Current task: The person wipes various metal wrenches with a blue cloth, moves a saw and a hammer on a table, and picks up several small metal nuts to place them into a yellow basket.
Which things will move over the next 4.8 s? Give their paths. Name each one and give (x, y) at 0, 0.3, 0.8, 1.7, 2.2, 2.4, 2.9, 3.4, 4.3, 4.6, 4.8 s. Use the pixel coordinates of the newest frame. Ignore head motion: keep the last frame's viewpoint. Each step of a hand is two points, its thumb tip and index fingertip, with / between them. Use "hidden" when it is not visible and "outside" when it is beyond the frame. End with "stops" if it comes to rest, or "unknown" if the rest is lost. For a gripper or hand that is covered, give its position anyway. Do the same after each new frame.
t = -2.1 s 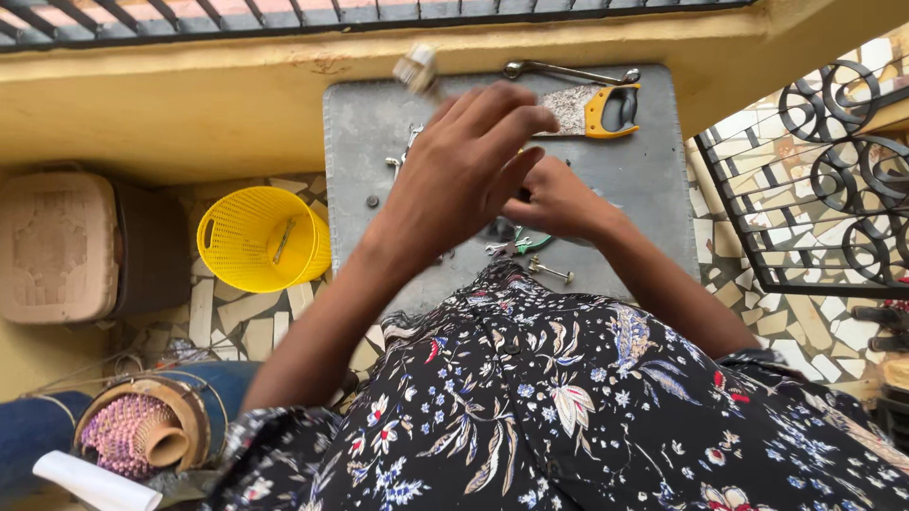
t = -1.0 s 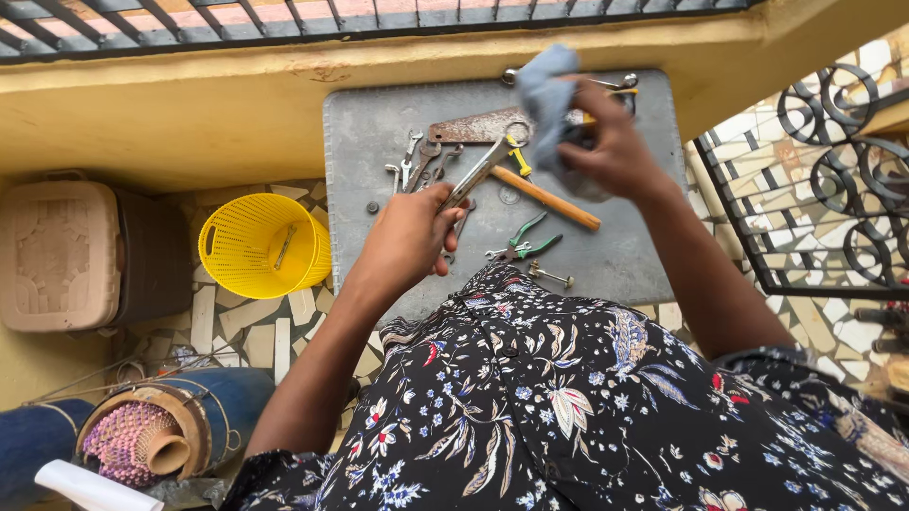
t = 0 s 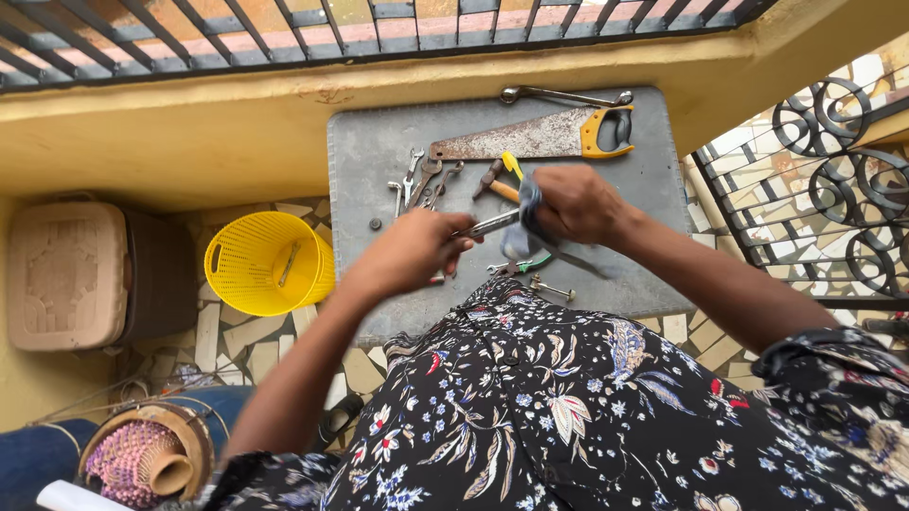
large silver wrench: (494, 223) (491, 212) (450, 207) (479, 214) (495, 184) (479, 202) (496, 185) (522, 173) (541, 146) (566, 115) (545, 127)
blue cloth: (537, 227) (507, 215) (512, 243) (529, 224) (501, 191) (503, 208) (529, 184) (508, 143) (520, 127) (542, 91) (534, 110)
left hand: (471, 240)/(471, 242) (475, 236)/(478, 230) (406, 229)/(417, 231) (432, 229)/(441, 222) (479, 210)/(483, 200) (460, 231)/(459, 227) (476, 213)/(476, 216) (522, 205)/(527, 205) (518, 200)/(515, 186) (512, 192)/(522, 201) (514, 186)/(518, 197)
right hand: (535, 203)/(539, 200) (526, 161)/(520, 171) (512, 218)/(509, 215) (534, 215)/(537, 202) (538, 140)/(535, 150) (525, 180)/(516, 184) (548, 158)/(550, 162) (565, 111)/(557, 109) (597, 76)/(584, 72) (648, 27)/(628, 27) (605, 64)/(582, 71)

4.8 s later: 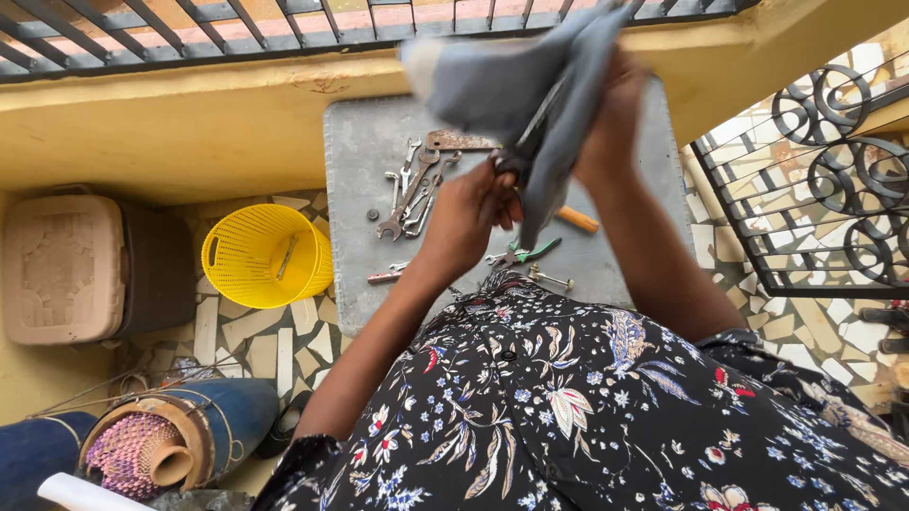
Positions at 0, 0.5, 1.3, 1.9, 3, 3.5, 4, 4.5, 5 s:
large silver wrench: (540, 114) (432, 219) (299, 348) (276, 309) (283, 247) stops
blue cloth: (528, 97) (494, 245) (381, 270) (339, 231) (310, 230) (313, 229) (345, 237) (513, 265) (508, 267)
yellow plastic basket: (266, 255) (266, 255) (266, 255) (266, 255) (269, 265) (236, 248) (258, 247) stops
left hand: (508, 174)/(513, 186) (474, 213)/(468, 195) (258, 391)/(259, 391) (250, 315)/(253, 313) (251, 286)/(244, 284) (250, 278)/(247, 272) (295, 258)/(295, 244) (350, 267)/(356, 258) (352, 271)/(358, 261)
right hand: (601, 48)/(577, 56) (491, 233)/(500, 229) (379, 251)/(379, 249) (324, 188)/(336, 189) (326, 194)/(330, 186) (303, 182)/(308, 177) (375, 234)/(371, 229) (540, 264)/(542, 261) (536, 257)/(539, 256)

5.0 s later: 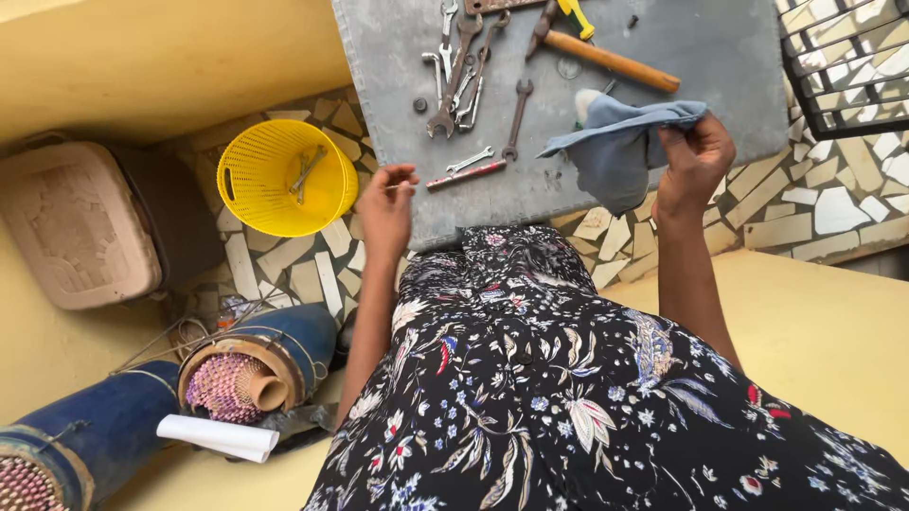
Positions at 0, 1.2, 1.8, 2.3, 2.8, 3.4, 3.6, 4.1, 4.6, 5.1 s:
blue cloth: (618, 146) (513, 105) (522, 114) (541, 119) (580, 141) stops
small silver wrench: hidden hidden (447, 170) (450, 161) (452, 192) (462, 210) stops
short silver wrench: (463, 88) (423, 117) (440, 119) stops
dark metal nut: hidden (437, 49) (437, 49) (437, 49) (437, 49) (437, 49) (436, 34) outside outside (180, 179)
left hand: (406, 185)/(411, 170) (403, 116)/(390, 112) (404, 114)/(405, 114) (422, 173)/(422, 173) (427, 207)/(428, 194) (402, 133)/(403, 125) (423, 135)/(423, 129) (425, 124)/(429, 112) (372, 144)/(376, 130) (181, 267)/(178, 255)
right hand: (661, 125)/(669, 122) (509, 80)/(512, 65) (526, 109)/(527, 94) (560, 122)/(559, 105) (568, 163)/(576, 163) (458, 57)/(452, 51) (452, 59)/(452, 52) outside outside (290, 122)/(268, 139)

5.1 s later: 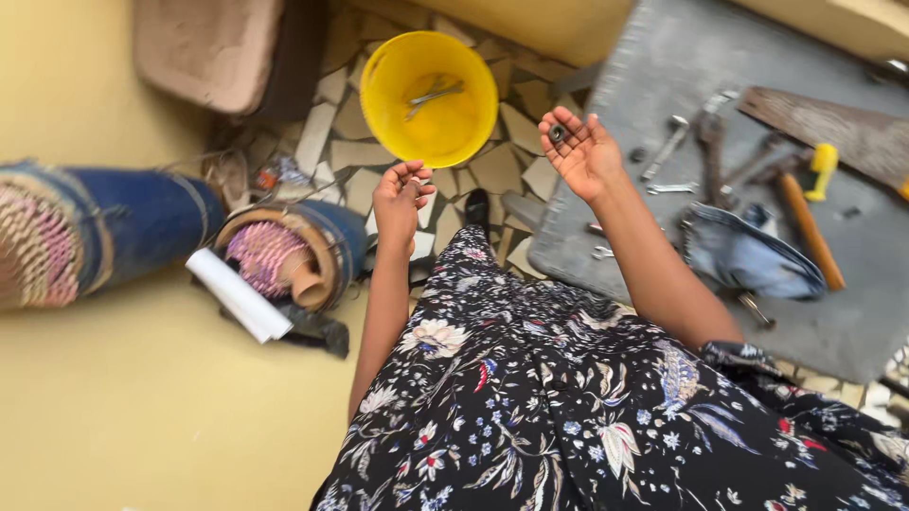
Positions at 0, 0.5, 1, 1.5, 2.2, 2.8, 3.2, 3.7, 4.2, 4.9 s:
large rusty wrench: (713, 159) (713, 159) (713, 159) (713, 159) (713, 159) (713, 159) (713, 159) (713, 159) (774, 191) (890, 261)
dark metal nut: (558, 133) (454, 156) stops
round rusty metal nut: (638, 155) (638, 155) (638, 155) (676, 192) (752, 194) (576, 177) (497, 169) stops
left hand: (417, 178)/(420, 166) (389, 173)/(392, 160) (579, 168)/(588, 158) (724, 244)/(733, 236) (633, 213)/(640, 202) (451, 184)/(453, 169) (481, 199)/(483, 186) (740, 209)/(751, 197) (691, 243)/(702, 231) (639, 226)/(645, 211)
right hand: (593, 114)/(560, 114) (552, 107)/(530, 118) (671, 251)/(660, 243) (684, 192)/(681, 188) (783, 197)/(758, 178) (569, 128)/(536, 144) (642, 182)/(621, 176) (741, 260)/(731, 251) (707, 206)/(724, 191) (691, 162)/(705, 152)

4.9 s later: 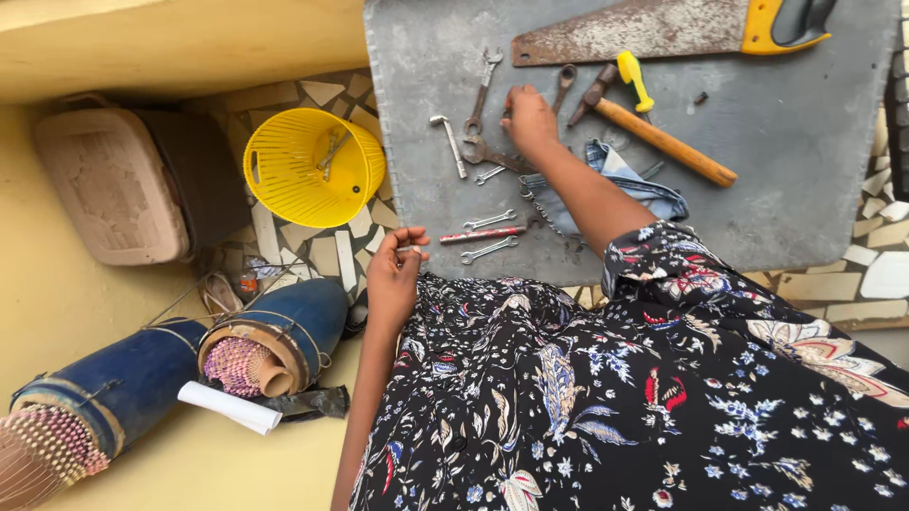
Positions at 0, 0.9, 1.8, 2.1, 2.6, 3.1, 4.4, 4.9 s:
small metal nut: (508, 114) (449, 206) (413, 250) (401, 263) stops
small dark bolt: (700, 98) (700, 98) (700, 98) (700, 98) (700, 98) (700, 98) (520, 218) (163, 354)
left hand: (416, 251)/(419, 231) (371, 263)/(372, 246) (340, 243)/(342, 229) (476, 221)/(485, 208) (468, 264)/(473, 249) (499, 291)/(504, 275) (371, 305)/(375, 288) (142, 390)/(112, 387)
right hand: (504, 123)/(511, 107) (484, 175)/(458, 176) (472, 236)/(459, 229) (598, 285)/(585, 275) (683, 210)/(711, 185) (727, 93)/(725, 91) (569, 187)/(476, 184) (147, 369)/(85, 327)

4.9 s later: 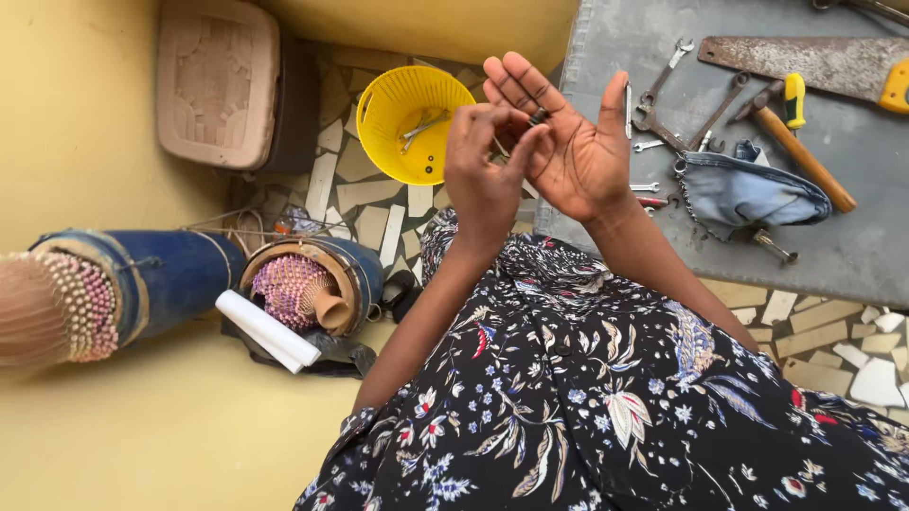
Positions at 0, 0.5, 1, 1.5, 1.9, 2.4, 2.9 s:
blue cloth: (748, 192) (748, 192) (748, 192) (748, 192) (792, 191) (816, 188) (850, 207)
small dark bolt: (538, 116) (447, 136) (398, 130) hidden hidden hidden hidden
left hand: (541, 126)/(520, 114) (437, 145)/(437, 138) (397, 129)/(398, 122) (367, 181)/(379, 165) (617, 129)/(619, 113) (655, 186)/(658, 178) (689, 231)/(694, 223)
right hand: (629, 72)/(510, 57) (570, 92)/(502, 91) (608, 134)/(563, 137) (791, 133)/(746, 119) (808, 199)/(868, 164) (863, 200)/(893, 191) (873, 232)/(903, 228)

